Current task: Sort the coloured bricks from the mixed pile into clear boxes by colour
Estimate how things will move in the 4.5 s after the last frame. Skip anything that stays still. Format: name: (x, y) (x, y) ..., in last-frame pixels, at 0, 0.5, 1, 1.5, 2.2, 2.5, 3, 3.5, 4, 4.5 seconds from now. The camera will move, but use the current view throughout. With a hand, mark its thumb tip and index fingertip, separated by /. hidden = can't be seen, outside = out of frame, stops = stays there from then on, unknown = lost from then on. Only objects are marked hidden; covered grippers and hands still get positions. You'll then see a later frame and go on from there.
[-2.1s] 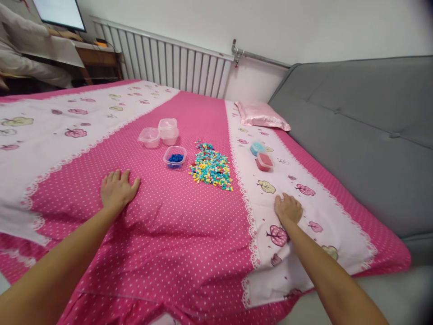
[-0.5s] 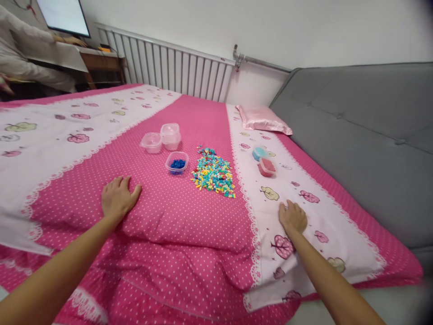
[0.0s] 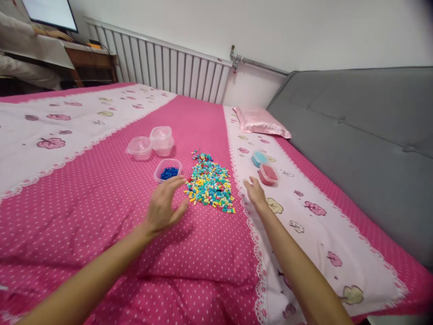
handful of dark blue bricks: hidden hidden hidden hidden hidden hidden (213, 160) (203, 170) (191, 160) (191, 161)
left hand: (185, 199)/(186, 181) (211, 169)/(208, 163) (207, 178)/(209, 178) (208, 177)/(203, 184) unknown
right hand: (245, 180)/(248, 176) (216, 167)/(215, 163) (219, 172)/(212, 173) (219, 169)/(215, 168) (219, 174)/(214, 174) (219, 172)/(216, 173) (215, 161)/(214, 159) (215, 157)/(211, 154) (212, 176)/(208, 174) (215, 175)/(212, 173)

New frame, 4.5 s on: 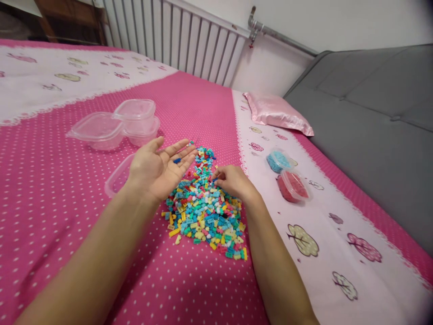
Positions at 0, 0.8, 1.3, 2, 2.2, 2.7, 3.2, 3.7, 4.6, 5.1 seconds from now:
handful of dark blue bricks: (177, 161) (190, 171) (198, 173) (190, 168) (189, 168) (189, 169) (194, 174) (189, 171) stops
left hand: (166, 140)/(183, 138) (182, 151)/(199, 153) (191, 158)/(205, 155) (180, 152)/(200, 154) (180, 152)/(199, 154) (180, 153)/(198, 152) (186, 158)/(204, 158) (180, 154)/(199, 154) (177, 153)/(193, 151) (177, 153)/(193, 152)
right hand: (217, 183)/(211, 180) (219, 161)/(211, 157) (211, 162)/(199, 157) (218, 180)/(215, 184) (218, 181)/(216, 184) (221, 171)/(218, 170) (216, 160)/(210, 155) (216, 170)/(208, 165) (218, 176)/(217, 175) (211, 182)/(212, 184)

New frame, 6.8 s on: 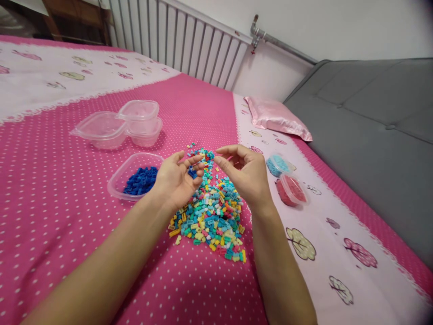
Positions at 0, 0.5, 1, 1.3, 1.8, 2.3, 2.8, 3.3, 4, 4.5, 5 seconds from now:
pile of mixed coloured bricks: (210, 212) (197, 207) (194, 203) (190, 202) (194, 205) (197, 206) (198, 202) (206, 199) stops
handful of dark blue bricks: (192, 172) (154, 150) (142, 148) (141, 149) (133, 144) (128, 142) (140, 145) (169, 154) (176, 157) (179, 160) (185, 165)
left hand: (186, 155)/(198, 155) (149, 132)/(151, 134) (137, 129)/(136, 131) (136, 130)/(135, 131) (126, 127)/(125, 128) (121, 125)/(119, 126) (134, 130)/(134, 131) (167, 141)/(168, 143) (176, 144)/(177, 145) (180, 149)/(181, 148) (184, 153)/(187, 153)
right hand: (216, 157)/(216, 152) (200, 209)/(219, 178) (193, 232)/(221, 190) (189, 227)/(210, 186) (185, 154)/(186, 146) (197, 155)/(198, 154) (230, 172)/(226, 171) (254, 177)/(249, 172) (254, 169)/(249, 169) (243, 173)/(237, 170) (247, 168)/(245, 166)

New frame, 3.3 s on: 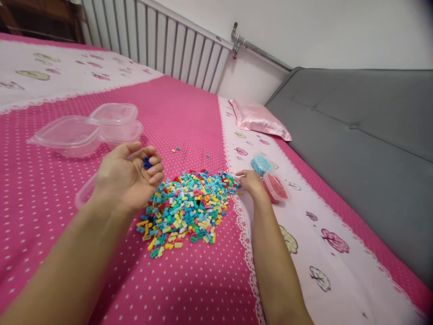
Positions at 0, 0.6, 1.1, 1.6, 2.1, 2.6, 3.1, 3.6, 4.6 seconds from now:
handful of dark blue bricks: (147, 163) (154, 166) (158, 169) (165, 174) (178, 182) (194, 192) (162, 170) stops
left hand: (144, 150)/(144, 152) (153, 153)/(154, 154) (159, 158)/(159, 156) (164, 161)/(167, 161) (179, 169)/(184, 168) (196, 178)/(204, 176) (168, 158)/(167, 162) stops
right hand: (239, 180)/(235, 175) (239, 172)/(234, 172) (229, 176)/(223, 174) (232, 171)/(230, 169) (225, 154)/(229, 151) (205, 170)/(204, 167) (209, 179)/(203, 174) (205, 176)/(199, 173) (199, 182)/(193, 178)

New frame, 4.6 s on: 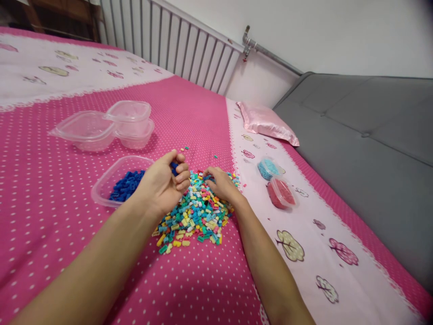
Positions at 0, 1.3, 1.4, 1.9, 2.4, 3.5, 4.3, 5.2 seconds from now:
handful of dark blue bricks: (174, 168) (200, 186) (199, 185) (186, 180) (185, 179) (192, 185) (194, 184) (185, 180)
left hand: (180, 156)/(181, 159) (199, 173)/(209, 170) (199, 174)/(208, 172) (188, 168)/(192, 165) (187, 167)/(190, 165) (193, 172)/(200, 170) (197, 174)/(201, 171) (192, 170)/(192, 165)
right hand: (207, 181)/(202, 177) (219, 163)/(208, 154) (228, 159)/(217, 149) (230, 181)/(221, 173) (228, 173)/(223, 167) (241, 148)/(238, 143) (236, 159)/(230, 151) (229, 157)/(228, 156)

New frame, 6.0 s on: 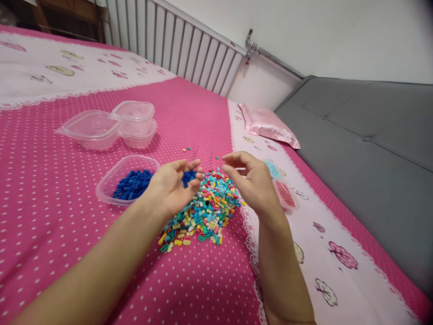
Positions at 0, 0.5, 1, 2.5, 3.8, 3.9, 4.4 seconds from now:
pile of mixed coloured bricks: (203, 207) (194, 208) (195, 206) stops
handful of dark blue bricks: (189, 178) (166, 165) (166, 165) (163, 164) stops
left hand: (189, 166)/(197, 160) (168, 151)/(170, 149) (168, 151)/(169, 149) (163, 148)/(164, 147) stops
right hand: (223, 167)/(219, 158) (197, 203)/(189, 188) (222, 178)/(217, 175) (212, 171)/(209, 166) (219, 162)/(209, 174) (221, 158)/(207, 168) (230, 178)/(237, 189)

